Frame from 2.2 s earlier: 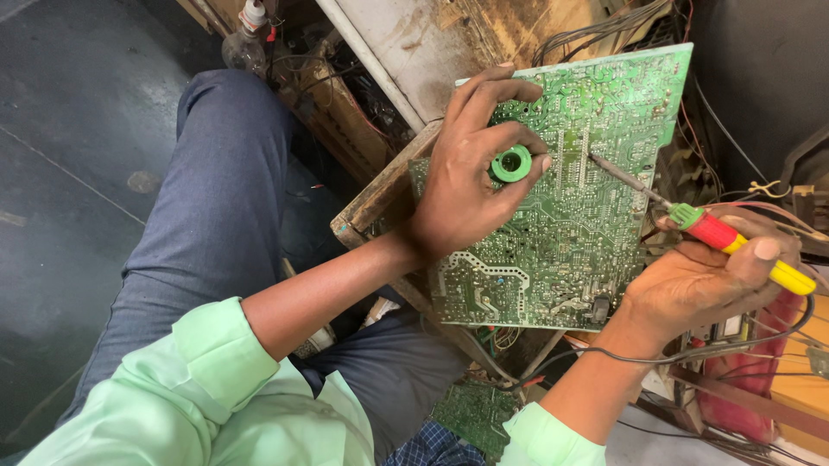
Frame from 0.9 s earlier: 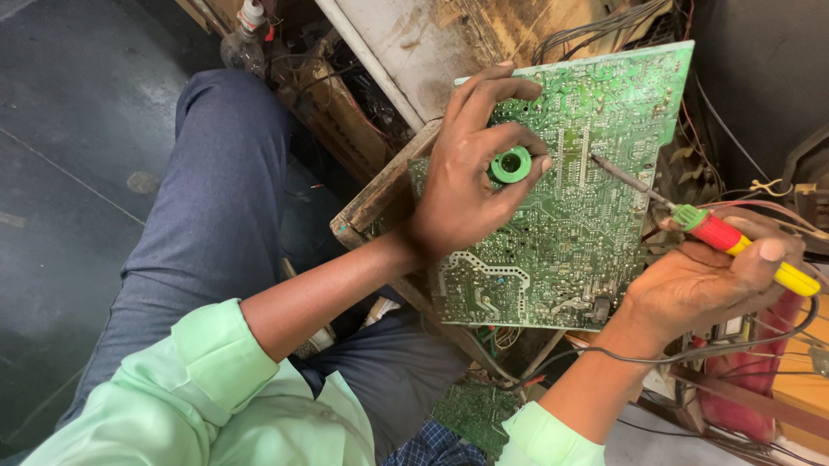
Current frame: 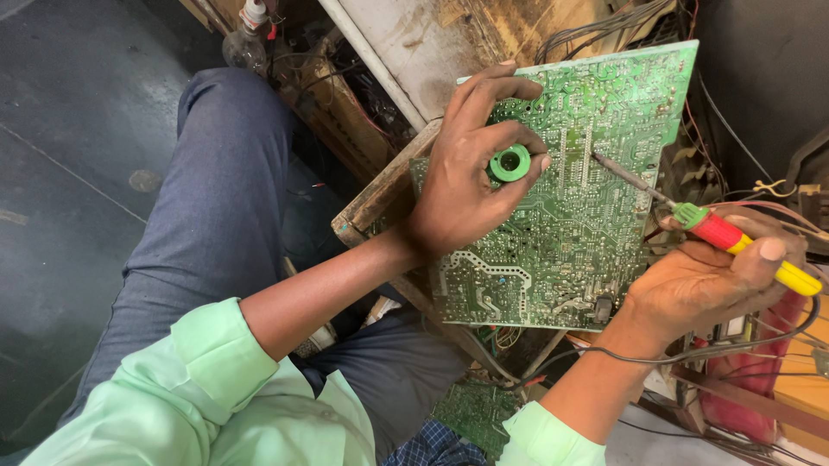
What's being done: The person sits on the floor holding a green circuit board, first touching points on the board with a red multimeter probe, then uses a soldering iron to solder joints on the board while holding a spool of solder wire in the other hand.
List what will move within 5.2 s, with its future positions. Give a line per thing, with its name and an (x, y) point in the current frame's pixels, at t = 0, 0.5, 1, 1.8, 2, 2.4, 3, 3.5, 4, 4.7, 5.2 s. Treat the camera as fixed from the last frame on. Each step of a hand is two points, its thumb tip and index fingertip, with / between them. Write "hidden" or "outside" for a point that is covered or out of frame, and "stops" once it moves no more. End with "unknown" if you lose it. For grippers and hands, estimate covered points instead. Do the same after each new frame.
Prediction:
red and yellow soldering iron: (710, 227) (711, 229) (710, 229) (710, 243) (701, 258) (698, 252) (695, 248) (694, 247) (696, 247) (694, 247) (696, 266)
green solder wire spool: (509, 162) (509, 163) (505, 167) (512, 179) stops
right hand: (771, 249)/(731, 240) (772, 251)/(734, 242) (772, 250)/(739, 243) (779, 267)/(751, 258) (766, 284)/(741, 276) (747, 301)/(740, 265) (759, 275)/(730, 262) (762, 275)/(723, 266) (763, 275)/(728, 262) (757, 276)/(724, 265) (759, 296)/(733, 282)

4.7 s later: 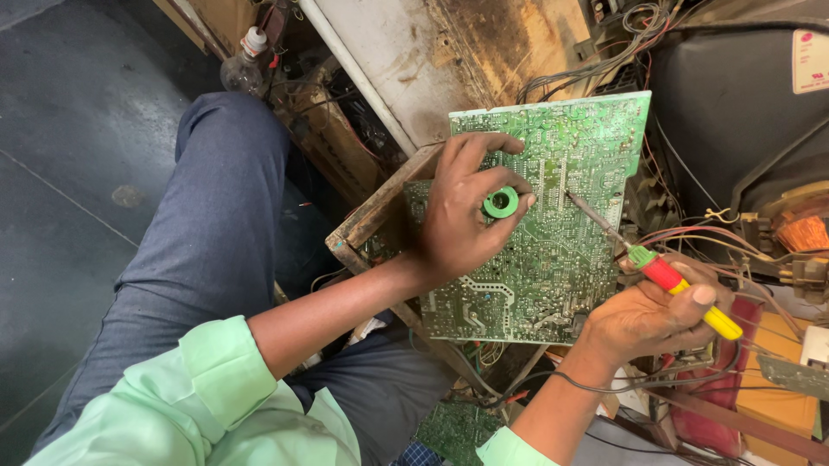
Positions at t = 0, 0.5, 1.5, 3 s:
right hand: (707, 292)/(681, 282) (709, 309)/(689, 297) (715, 293)/(693, 292) (714, 293)/(691, 290)

